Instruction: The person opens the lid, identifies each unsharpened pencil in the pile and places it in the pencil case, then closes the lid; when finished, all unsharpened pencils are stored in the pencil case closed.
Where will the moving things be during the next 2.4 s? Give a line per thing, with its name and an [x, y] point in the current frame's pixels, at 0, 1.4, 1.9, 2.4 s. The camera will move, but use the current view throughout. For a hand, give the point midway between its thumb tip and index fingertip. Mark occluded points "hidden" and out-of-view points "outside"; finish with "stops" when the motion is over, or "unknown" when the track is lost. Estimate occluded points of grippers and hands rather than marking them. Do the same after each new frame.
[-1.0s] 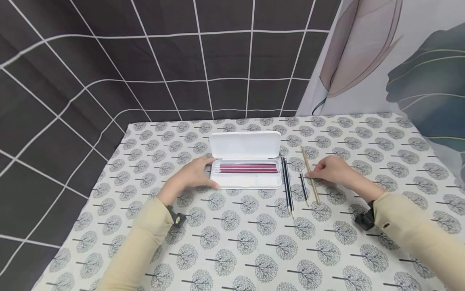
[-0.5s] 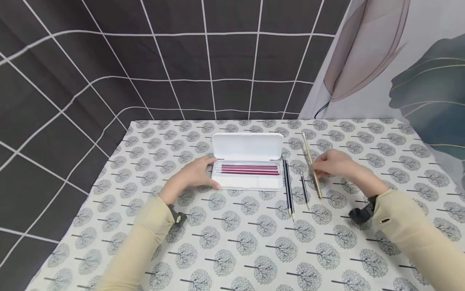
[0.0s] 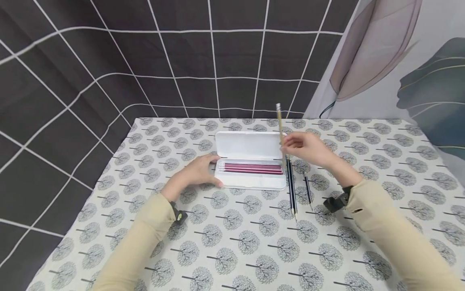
gold unsharpened pencil: [281, 136] [254, 172] [254, 172] hidden
white hinged pencil case: [251, 161] [251, 161] [251, 162] [251, 172]
left hand: [225, 171] [221, 146] [229, 132] [229, 175]
right hand: [286, 149] [282, 150] [282, 139] [284, 178]

